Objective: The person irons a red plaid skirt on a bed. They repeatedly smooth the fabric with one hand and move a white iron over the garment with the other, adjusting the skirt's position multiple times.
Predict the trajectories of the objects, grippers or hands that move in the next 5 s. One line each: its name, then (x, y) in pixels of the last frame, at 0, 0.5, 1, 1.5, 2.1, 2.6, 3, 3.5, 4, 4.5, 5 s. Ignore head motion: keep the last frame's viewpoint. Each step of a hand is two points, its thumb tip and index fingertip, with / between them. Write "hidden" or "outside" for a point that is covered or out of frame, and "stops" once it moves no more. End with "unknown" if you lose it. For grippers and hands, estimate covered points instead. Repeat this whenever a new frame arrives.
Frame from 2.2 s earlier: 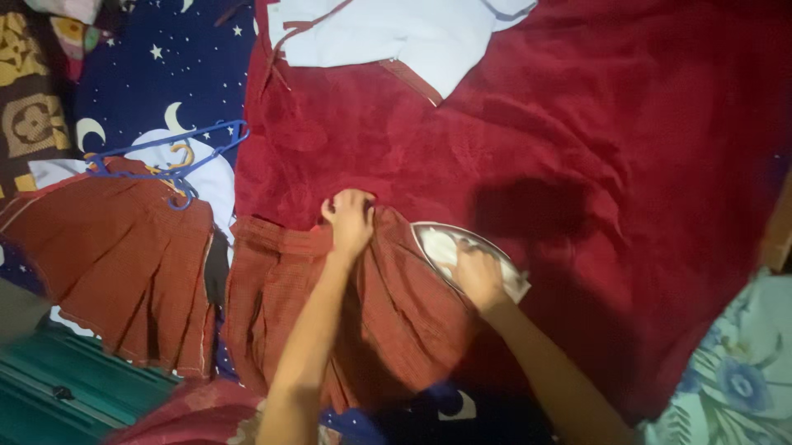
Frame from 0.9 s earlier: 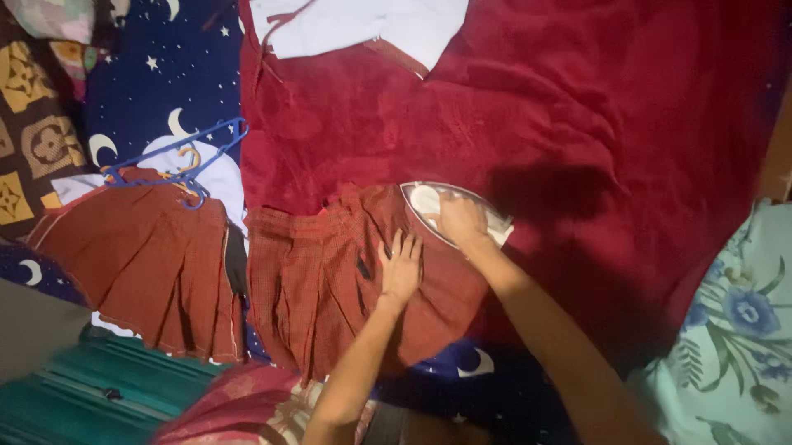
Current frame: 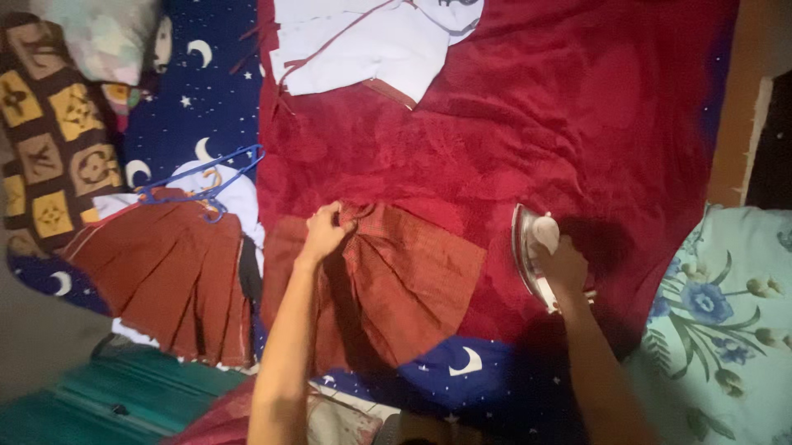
red plaid pleated skirt: (371, 284) (396, 202) (411, 181) (402, 188) (404, 186) (406, 184) (409, 84) (402, 137) (400, 149) (400, 149) (412, 136)
white clothes iron: (544, 253) (550, 261) (550, 261) (550, 261) (550, 261) (550, 261) (550, 261) (550, 261) (539, 255) (519, 256) (478, 253)
left hand: (357, 222)/(345, 212) (331, 194)/(316, 166) (283, 230)/(275, 223) (350, 253)/(347, 245) (345, 250)/(348, 246) (343, 239)/(343, 236) (300, 36)/(297, 25) (360, 223)/(364, 217) (383, 259)/(398, 237) (376, 272)/(393, 239) (382, 231)/(372, 242)
right hand: (534, 245)/(556, 244) (449, 222)/(468, 178) (462, 289)/(455, 281) (451, 248)/(450, 237) (441, 238)/(439, 229) (460, 227)/(458, 223) (520, 70)/(516, 60) (469, 253)/(453, 240) (524, 232)/(556, 238) (495, 262)/(503, 240) (436, 262)/(456, 243)

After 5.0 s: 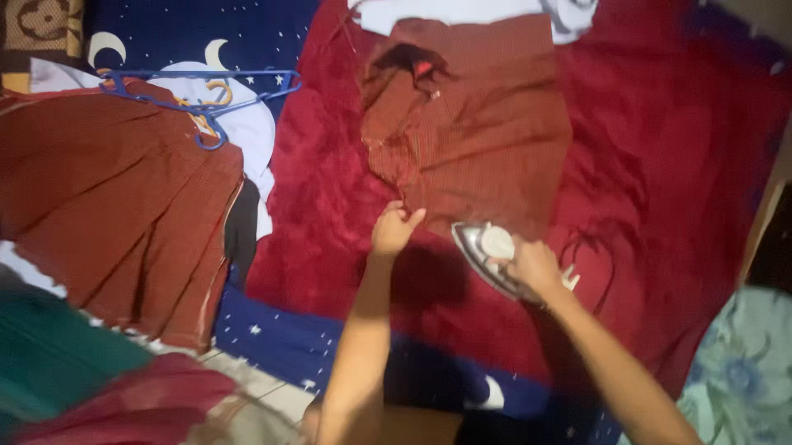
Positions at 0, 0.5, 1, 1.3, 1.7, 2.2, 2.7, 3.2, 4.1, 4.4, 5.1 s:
white clothes iron: (507, 260) (499, 253) (509, 244) (473, 225) (467, 228) (489, 247) (498, 248) (462, 228) (479, 255) (455, 239) (456, 233)
left hand: (423, 212)/(404, 222) (408, 189)/(407, 186) (408, 178)/(398, 185) (403, 179)/(389, 175) (398, 177)/(380, 169) (394, 182)/(385, 176) (392, 178)/(383, 174) (390, 175)/(382, 171) (400, 226)/(395, 220) (385, 216)/(383, 196) (384, 213)/(386, 195)
right hand: (492, 257)/(512, 242) (471, 248)/(498, 235) (481, 246)/(508, 232) (447, 231)/(474, 214) (439, 232)/(468, 218) (464, 246)/(492, 232) (477, 253)/(500, 235) (441, 233)/(466, 221) (452, 259)/(478, 243) (432, 245)/(457, 230) (433, 242)/(459, 227)

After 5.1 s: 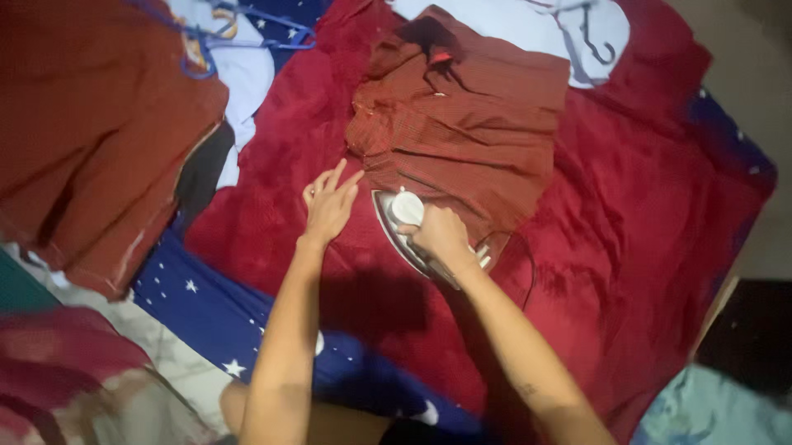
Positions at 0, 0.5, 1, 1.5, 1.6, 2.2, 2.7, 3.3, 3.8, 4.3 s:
red plaid pleated skirt: (460, 121) (460, 121) (460, 121) (461, 143) (467, 136) (528, 148) (351, 320) (356, 272) (345, 273) (349, 245)
white clothes iron: (423, 232) (524, 311) (577, 314) (589, 316) (589, 316) (589, 316) (589, 316) (589, 316) (574, 317) (532, 286)
left hand: (355, 191)/(361, 175) (353, 188)/(356, 164) (362, 160)/(368, 141) (406, 165)/(412, 159) (408, 170)/(420, 164) (470, 148)/(461, 142) (219, 44)/(164, 66) (421, 179)/(418, 178) (417, 186)/(407, 172) (408, 232)/(430, 225)
right hand: (399, 233)/(428, 225) (515, 299)/(543, 309) (583, 291)/(605, 316) (472, 237)/(486, 249) (483, 236)/(490, 244) (648, 319)/(648, 303) outside (523, 311)/(522, 309) (575, 305)/(579, 321) (510, 287)/(515, 280)

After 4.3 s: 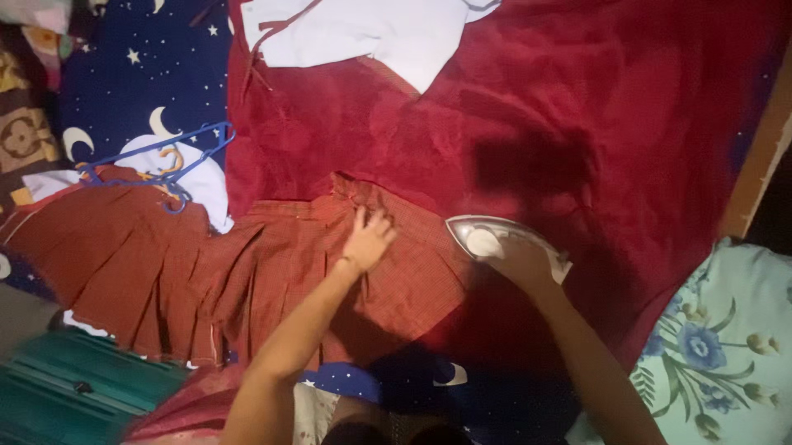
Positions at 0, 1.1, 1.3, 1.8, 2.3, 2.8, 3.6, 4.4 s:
red plaid pleated skirt: (340, 272) (340, 277) (345, 274) (340, 269) (342, 270) (339, 272) (383, 420) (436, 422)
white clothes iron: (507, 246) (428, 203) (448, 216) (518, 259) (486, 244) (498, 245) outside outside
left hand: (379, 244)/(397, 227) (352, 214)/(360, 182) (351, 213)/(361, 184) (408, 242)/(421, 233) (365, 222)/(364, 211) (348, 177)/(338, 179) outside outside
right hand: (480, 259)/(494, 242) (399, 214)/(419, 202) (421, 227)/(442, 215) (493, 269)/(510, 250) (457, 254)/(480, 240) (475, 245)/(498, 232) outside/(653, 425) outside/(571, 430)

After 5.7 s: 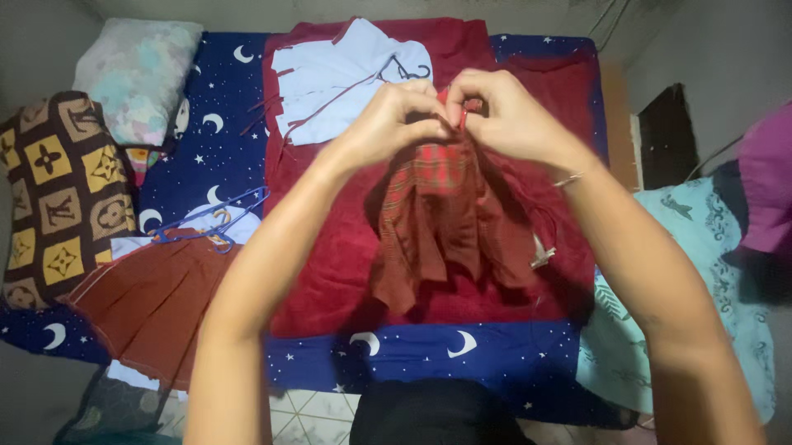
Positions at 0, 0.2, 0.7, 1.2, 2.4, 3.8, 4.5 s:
red plaid pleated skirt: (445, 210) (442, 193) (466, 154) (448, 125) (414, 240) (403, 251) (377, 262)
left hand: (445, 135)/(449, 124) (452, 113)/(437, 104) (391, 172)/(382, 155) (353, 93)/(342, 57) (319, 253)/(321, 249) (371, 259)/(368, 263) (314, 273)/(311, 275)
right hand: (462, 125)/(454, 117) (452, 132)/(459, 107) (512, 60)/(534, 50) (534, 81)/(530, 60) (396, 320)/(391, 304) (437, 241)/(433, 239) (446, 280)/(447, 279)

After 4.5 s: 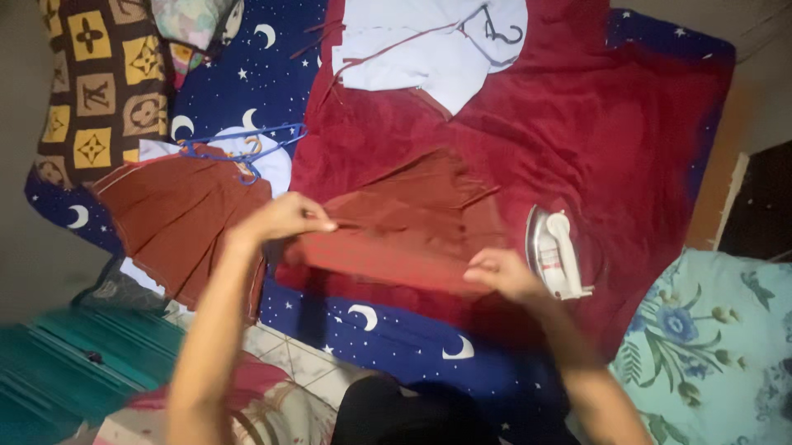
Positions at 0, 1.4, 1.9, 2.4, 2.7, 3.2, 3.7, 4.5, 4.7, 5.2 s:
red plaid pleated skirt: (402, 235) (375, 247) (371, 243) (375, 245) (374, 242) (375, 238) (373, 245) stops
white clothes iron: (554, 252) (554, 252) (554, 252) (554, 252) (554, 252) (554, 252) (540, 252) (515, 276) (510, 270) (502, 263)
left hand: (332, 230)/(328, 227) (431, 233)/(436, 220) (434, 223)/(432, 215) (448, 233)/(455, 218) (464, 241)/(470, 226) (473, 242)/(476, 220) (475, 246)/(484, 227) (434, 211)/(435, 199) (432, 211)/(429, 203) (437, 205)/(437, 201)
right hand: (470, 275)/(470, 273) (469, 240)/(476, 230) (472, 237)/(474, 231) (478, 238)/(479, 229) (476, 236)/(480, 230) (486, 225)/(488, 227) (532, 234)/(547, 231) (498, 268)/(517, 264) (494, 260)/(514, 258) (486, 256)/(503, 251)

